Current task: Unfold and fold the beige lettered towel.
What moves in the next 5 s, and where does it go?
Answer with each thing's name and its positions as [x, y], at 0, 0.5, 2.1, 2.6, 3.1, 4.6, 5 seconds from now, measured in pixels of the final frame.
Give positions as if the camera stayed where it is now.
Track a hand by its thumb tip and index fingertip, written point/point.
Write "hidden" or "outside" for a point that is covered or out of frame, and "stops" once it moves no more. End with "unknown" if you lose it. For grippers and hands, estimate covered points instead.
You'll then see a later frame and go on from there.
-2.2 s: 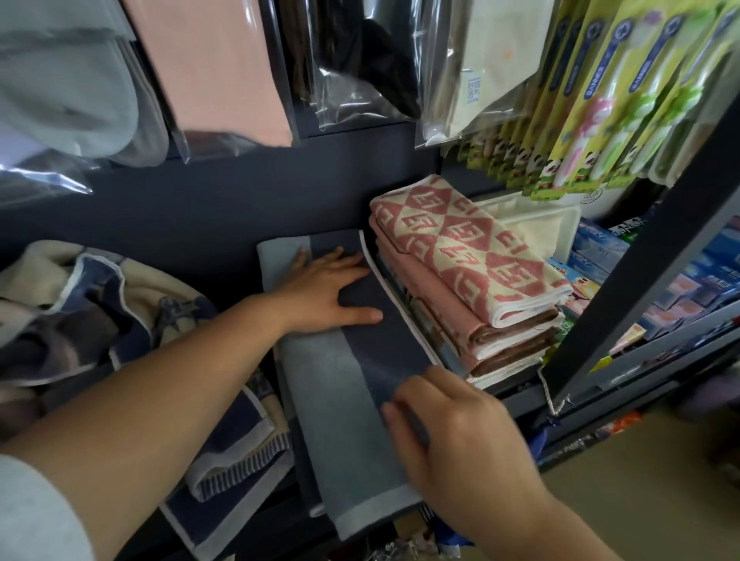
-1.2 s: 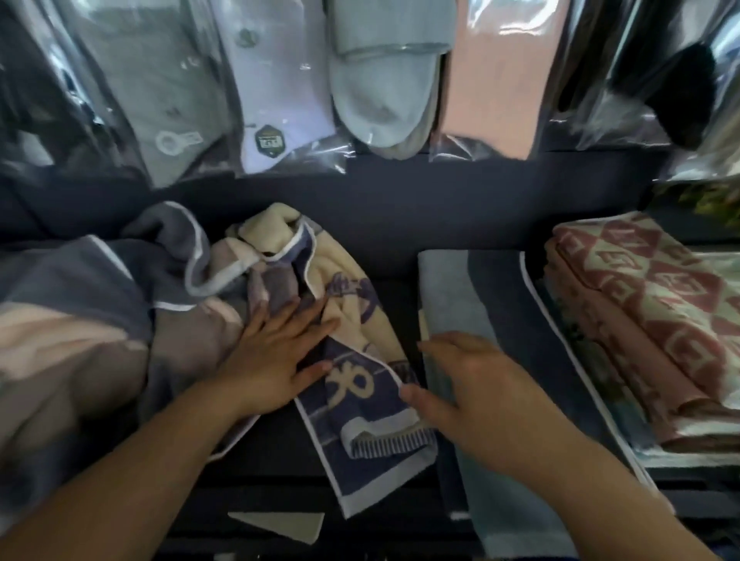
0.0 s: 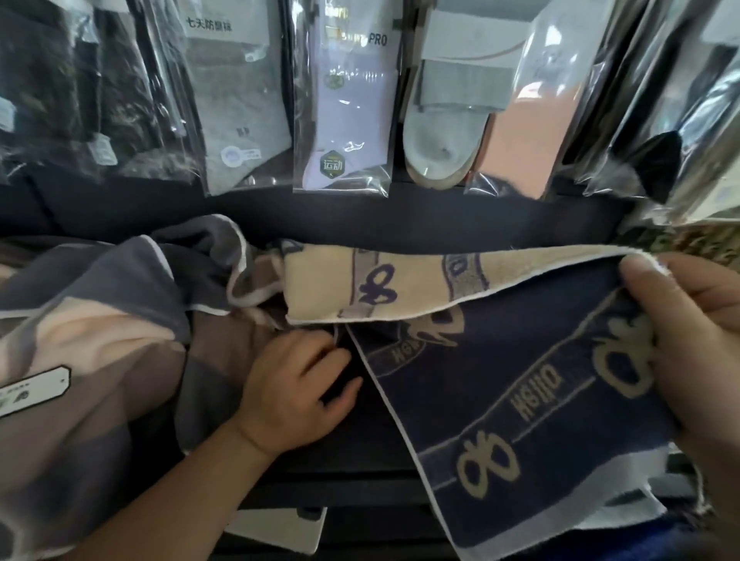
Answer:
beige and navy Hello towel: [497, 364] hidden hidden [377, 423] [358, 394] [352, 381] [352, 388]

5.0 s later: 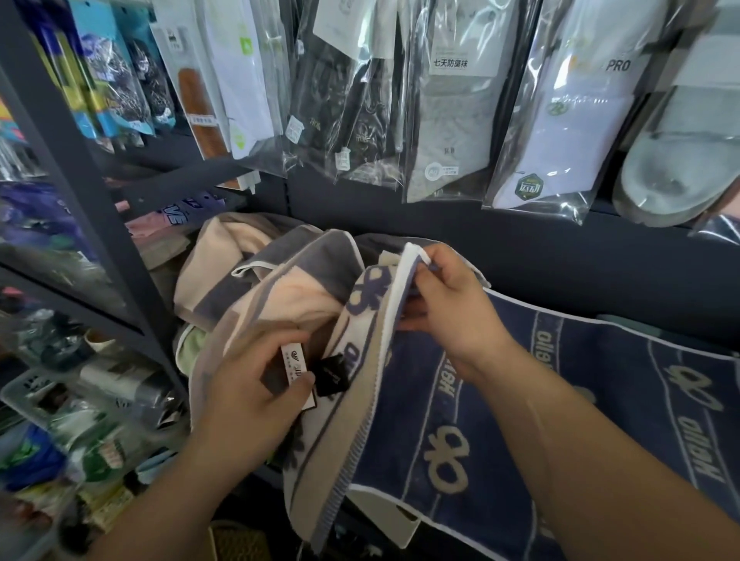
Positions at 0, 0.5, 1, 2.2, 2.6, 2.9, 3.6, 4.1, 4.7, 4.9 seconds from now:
beige and navy Hello towel: [497, 405] [498, 421] [548, 425] [581, 428] [642, 456] [620, 461] [614, 483] [574, 462] [561, 453] [562, 447]
left hand: [308, 370]/[315, 343] [361, 442]/[352, 386] [415, 397]/[434, 382] outside outside outside [632, 428]/[598, 381] [499, 311]/[488, 307] [481, 304]/[470, 305] [485, 293]/[477, 296]
right hand: [415, 268]/[404, 276] [427, 279]/[415, 284] [444, 293]/[442, 286] [724, 438]/[722, 414] outside outside outside [630, 379]/[645, 359] [704, 390]/[697, 382] [709, 382]/[708, 381]

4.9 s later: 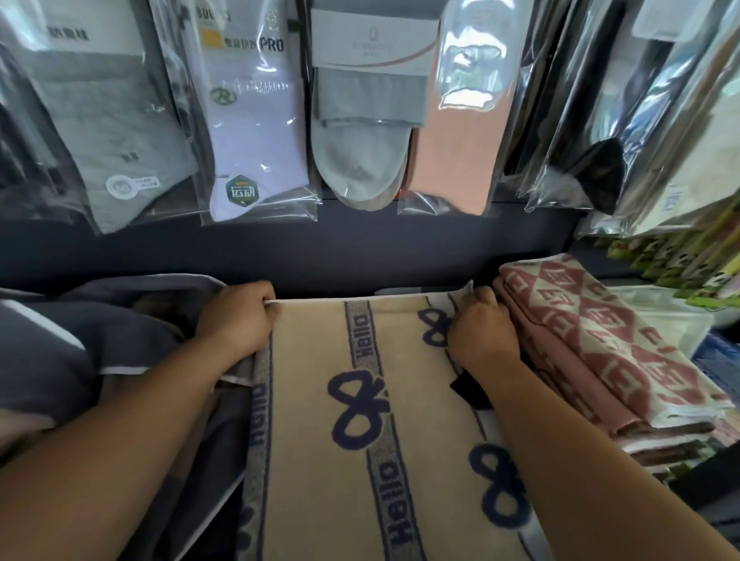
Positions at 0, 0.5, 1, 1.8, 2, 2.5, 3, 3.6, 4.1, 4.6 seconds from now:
beige and navy Hello towel: [382, 428] [385, 436] [384, 446] [404, 450] [423, 444] [453, 438] [466, 436] [491, 438] [465, 430] [469, 427]
left hand: [274, 304]/[266, 311] [283, 340]/[266, 315] [283, 448]/[242, 454] [289, 377]/[288, 389] [300, 357]/[297, 362] [386, 301]/[391, 297] [494, 340]/[490, 334] [505, 327]/[504, 311] [513, 371]/[491, 321] [491, 344]/[470, 304]
right hand: [463, 320]/[465, 317] [410, 357]/[420, 313] [418, 390]/[430, 339] outside/[270, 549] [260, 552]/[326, 539] [481, 460]/[478, 463] [569, 513]/[562, 511] [601, 517]/[589, 509] [479, 476]/[498, 399] [506, 506]/[508, 412]

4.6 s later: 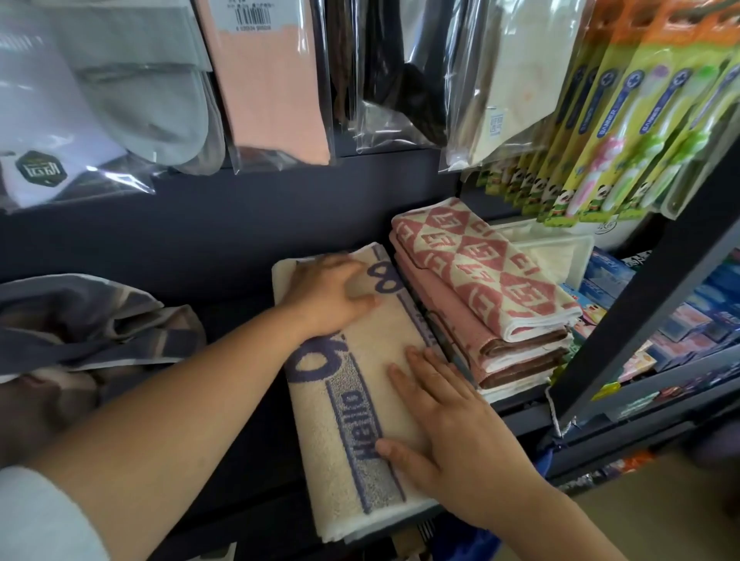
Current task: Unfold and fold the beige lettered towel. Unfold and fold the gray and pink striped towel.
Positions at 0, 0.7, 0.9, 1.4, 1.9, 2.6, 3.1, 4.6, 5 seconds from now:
beige and navy Hello towel: [361, 376] [342, 379] [349, 377] [348, 379] [360, 390] [359, 360] [352, 362] [110, 375] [110, 375]
gray and pink striped towel: [81, 364] [81, 364] [81, 364] [81, 364] [81, 364] [81, 364] [81, 364] outside outside
left hand: [384, 295]/[367, 260] [347, 417]/[359, 401] [365, 410]/[366, 377] [352, 432]/[362, 408] [310, 382]/[305, 381] [305, 263]/[301, 260] [326, 307]/[307, 295] outside outside
right hand: [376, 438]/[389, 354] [458, 430]/[436, 394] [477, 392]/[457, 364] [447, 455]/[425, 401] [467, 504]/[441, 422] [364, 501]/[337, 405] [317, 429]/[334, 342] outside outside

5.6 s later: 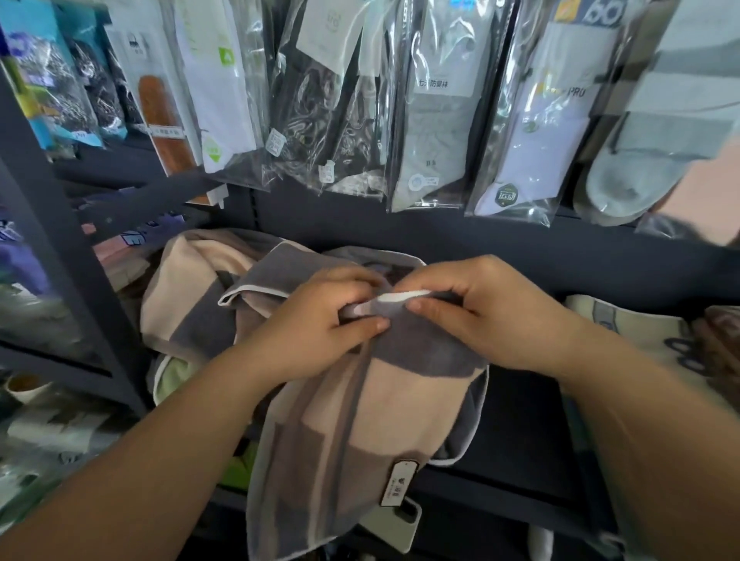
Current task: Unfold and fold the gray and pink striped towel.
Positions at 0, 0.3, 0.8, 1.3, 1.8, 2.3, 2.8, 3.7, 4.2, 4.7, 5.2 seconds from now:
gray and pink striped towel: [364, 399] [367, 391] [368, 355] [391, 392] [322, 351] [427, 380] [616, 492] [537, 415] [510, 410] [493, 399] [463, 398]
left hand: [387, 321]/[394, 300] [363, 274]/[343, 287] [264, 233]/[250, 242] [422, 291]/[422, 286] [213, 118]/[218, 110] [294, 205]/[308, 206] [419, 242]/[426, 247] [442, 253]/[425, 261] [448, 295]/[426, 269] [367, 338]/[337, 347] [323, 388]/[331, 356]
right hand: [410, 300]/[386, 293] [465, 379]/[489, 361] [518, 274]/[538, 302] [429, 280]/[442, 282] [460, 322]/[475, 327] [604, 385]/[646, 386] outside [705, 275]/[699, 289] [552, 321]/[559, 291] [488, 343]/[490, 310] [341, 302]/[335, 286]

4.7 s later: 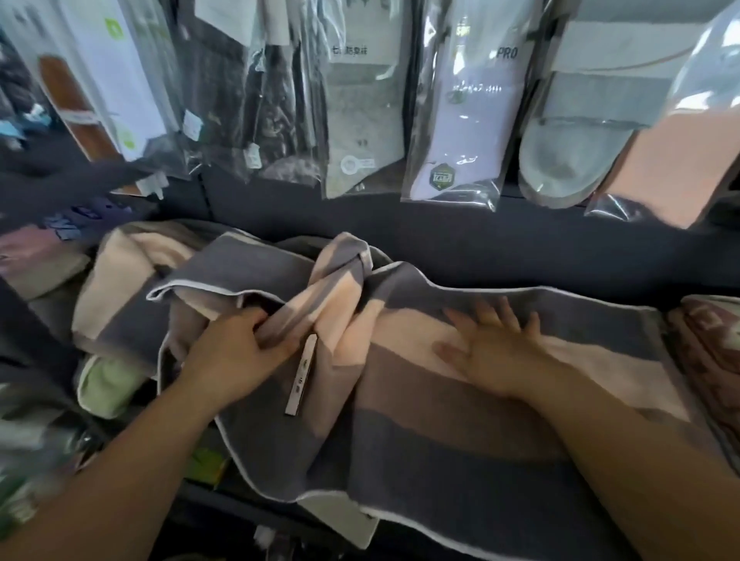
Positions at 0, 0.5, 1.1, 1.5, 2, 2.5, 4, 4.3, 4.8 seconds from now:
gray and pink striped towel: [434, 399] [399, 399] [384, 397] [351, 384] [325, 383] [440, 386] [529, 420] [532, 424] [497, 418]
left hand: [301, 335]/[269, 345] [245, 389]/[256, 356] [231, 419]/[245, 404] [163, 364]/[145, 382] [118, 364]/[71, 381] [443, 403]/[405, 405] outside outside [443, 300]/[417, 289]
right hand: [434, 339]/[444, 302] [276, 297]/[277, 279] [254, 313]/[282, 317] [251, 226]/[264, 217] [199, 220]/[215, 208] [456, 223]/[434, 239] [664, 395]/[661, 394] [674, 395]/[673, 380] [516, 357]/[531, 311]

